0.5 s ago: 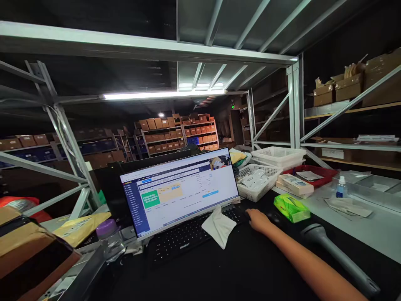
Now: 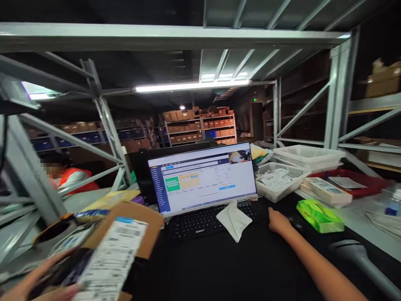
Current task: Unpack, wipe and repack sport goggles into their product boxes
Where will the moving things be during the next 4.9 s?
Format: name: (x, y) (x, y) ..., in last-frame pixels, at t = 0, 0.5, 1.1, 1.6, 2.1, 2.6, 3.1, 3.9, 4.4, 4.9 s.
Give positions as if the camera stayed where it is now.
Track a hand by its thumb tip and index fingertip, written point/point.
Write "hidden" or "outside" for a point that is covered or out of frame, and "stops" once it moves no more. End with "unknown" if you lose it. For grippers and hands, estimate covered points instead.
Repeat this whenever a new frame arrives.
black utility knife: hidden hidden (159, 287) outside (168, 284) (194, 260) (188, 272) (192, 267) (199, 263) (202, 248)
right hand: (266, 221)/(267, 216) (282, 211)/(279, 214) (171, 292)/(174, 299) outside unknown

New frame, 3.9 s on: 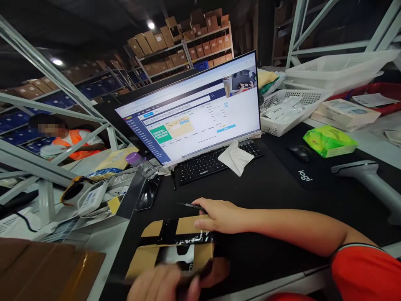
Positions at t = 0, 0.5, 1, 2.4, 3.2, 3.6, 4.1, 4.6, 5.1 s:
cardboard parcel with black tape: (174, 249) (174, 259) (178, 268) (182, 247) (163, 245) (166, 242) (166, 245) stops
black utility knife: (194, 207) (200, 203) (200, 193) (224, 218) (232, 184) (184, 298) (178, 294) (182, 285) (174, 293)
right hand: (194, 228)/(191, 206) (196, 224)/(195, 205) (208, 201)/(206, 205) (238, 220)/(223, 222) (241, 187)/(231, 183) (209, 290)/(188, 278) (206, 295)/(184, 276) (208, 284)/(187, 268) outside/(179, 274)

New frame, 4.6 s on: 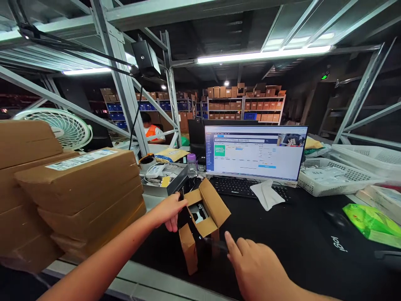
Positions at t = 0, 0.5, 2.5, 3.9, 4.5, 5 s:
cardboard parcel with black tape: (202, 219) (202, 220) (197, 220) (201, 217) (206, 217) (225, 208)
black utility knife: (218, 244) (210, 246) hidden hidden hidden hidden
left hand: (185, 201)/(183, 199) (186, 201)/(183, 200) (165, 219)/(190, 206) (173, 194)/(184, 199) (180, 189)/(184, 199) (216, 182)/(210, 180)
right hand: (235, 255)/(225, 234) (231, 272)/(218, 237) unknown

